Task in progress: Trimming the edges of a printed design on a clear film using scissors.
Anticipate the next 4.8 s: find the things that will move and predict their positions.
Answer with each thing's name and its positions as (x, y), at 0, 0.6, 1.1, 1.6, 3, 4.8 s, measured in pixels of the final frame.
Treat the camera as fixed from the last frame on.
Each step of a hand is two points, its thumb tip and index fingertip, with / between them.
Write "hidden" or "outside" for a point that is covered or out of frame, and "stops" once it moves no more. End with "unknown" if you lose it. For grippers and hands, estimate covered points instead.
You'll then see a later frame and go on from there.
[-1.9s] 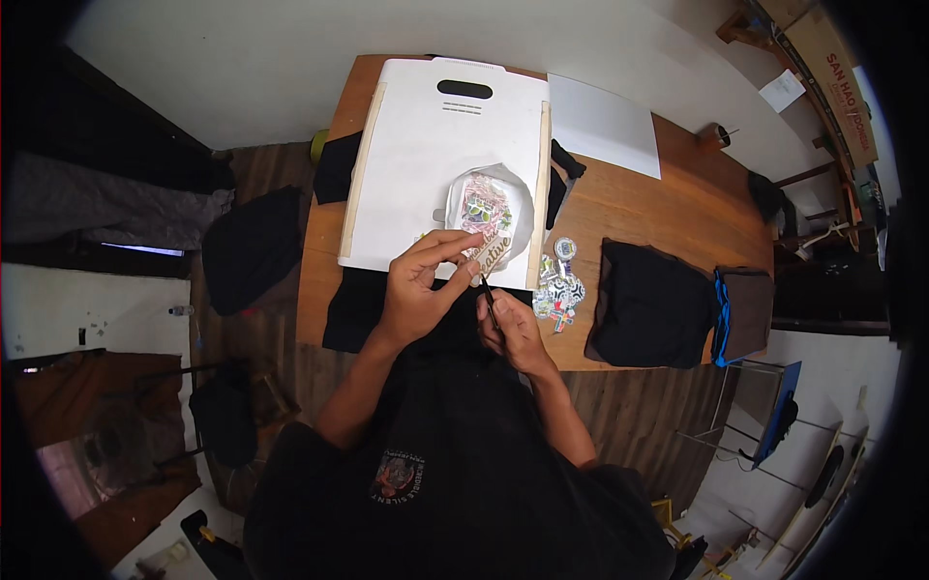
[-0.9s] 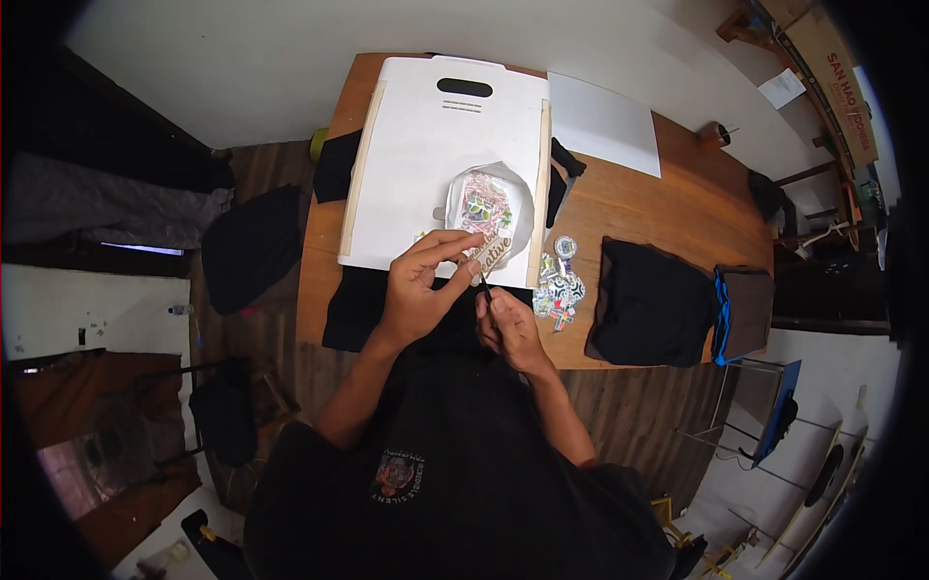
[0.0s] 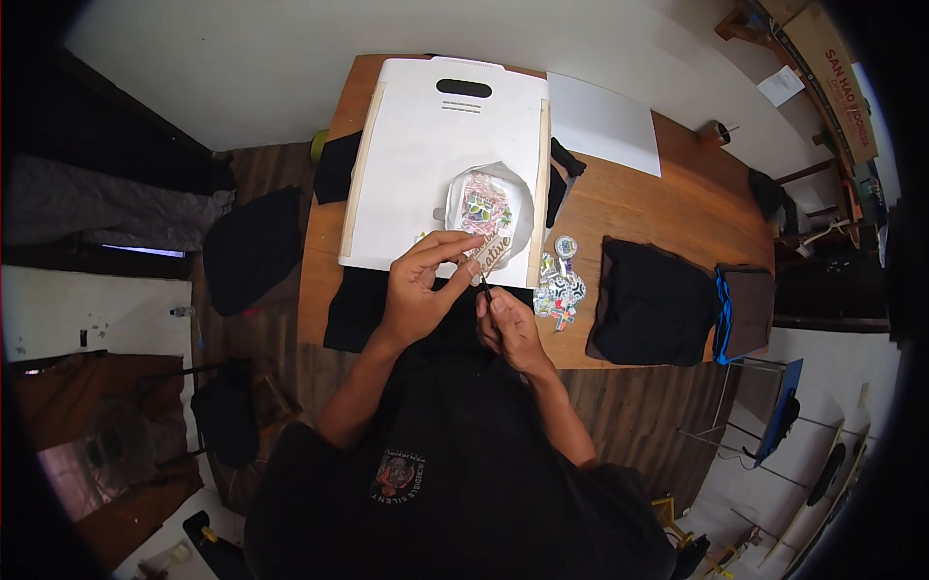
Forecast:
clear film with printed lettering: (492, 255) (492, 257) (491, 257) hidden (482, 251) (472, 264)

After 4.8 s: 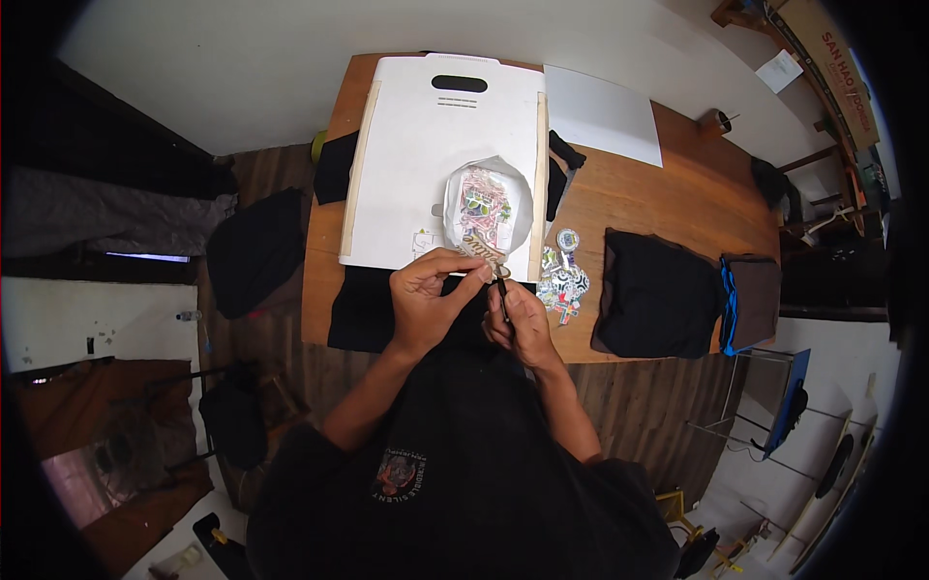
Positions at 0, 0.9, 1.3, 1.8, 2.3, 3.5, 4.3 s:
clear film with printed lettering: (483, 257) (479, 257) (484, 255) (527, 244) (525, 249) (499, 253) (530, 248)
small black scissors: (502, 294) (497, 299) (502, 294) (540, 285) (538, 287) hidden hidden
left hand: (476, 271)/(474, 251) (467, 269)/(466, 247) (473, 270)/(475, 247) (517, 260)/(520, 235) (513, 264)/(517, 239) (488, 267)/(488, 242) (518, 260)/(518, 234)
right hand: (506, 288)/(486, 307) (505, 291)/(477, 310) (508, 290)/(484, 310) (548, 280)/(524, 302) (542, 280)/(520, 304) unknown

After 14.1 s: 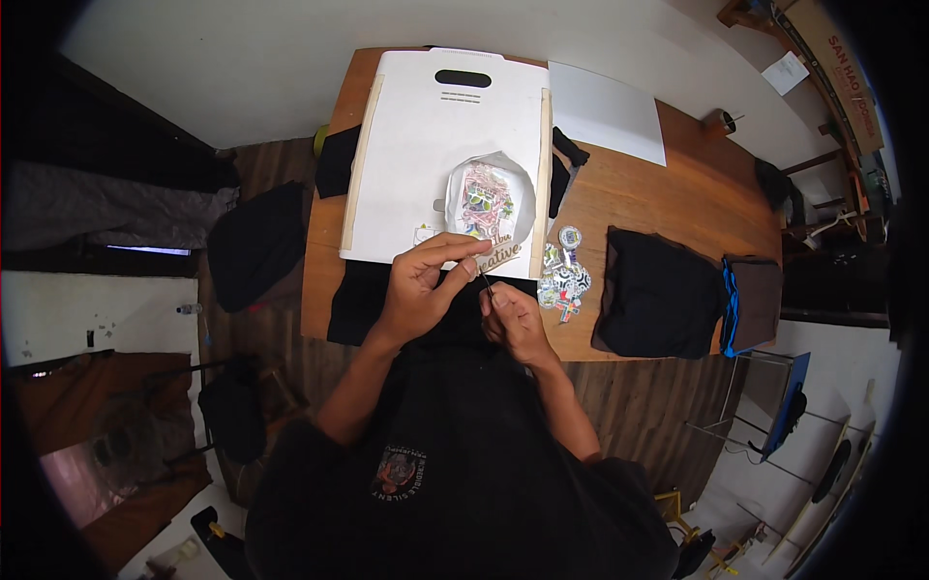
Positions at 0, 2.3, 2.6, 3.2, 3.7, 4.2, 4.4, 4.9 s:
small black scissors: (489, 293) (489, 290) (488, 288) (527, 257) (530, 260) (532, 258) (532, 260) (543, 250)
left hand: (467, 260)/(483, 239) (468, 258)/(477, 231) (467, 258)/(476, 232) (467, 260)/(481, 245) (470, 264)/(463, 223) (463, 260)/(458, 228) (470, 262)/(463, 228) (471, 254)/(464, 217)
right hand: (492, 292)/(481, 311) (493, 287)/(479, 305) (493, 289)/(479, 307) (504, 259)/(496, 257) (491, 255)/(495, 261) (494, 253)/(495, 262) (492, 254)/(495, 262) (499, 245)/(503, 250)

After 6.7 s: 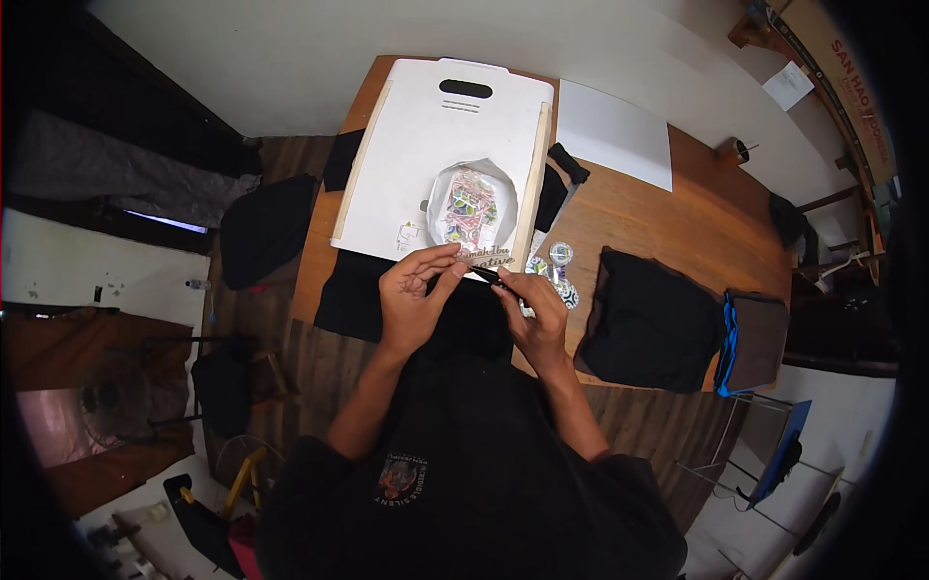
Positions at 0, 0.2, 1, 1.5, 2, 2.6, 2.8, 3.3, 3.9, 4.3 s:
small black scissors: (496, 280) (495, 280) (498, 279) (497, 280) (497, 279) (495, 281) (516, 284) (529, 279) stops
right hand: (494, 289)/(501, 273) (493, 289)/(498, 273) (495, 287)/(500, 272) (495, 289)/(500, 274) (494, 290)/(500, 272) (496, 288)/(499, 274) (499, 286)/(513, 264) (498, 275)/(495, 271) stops

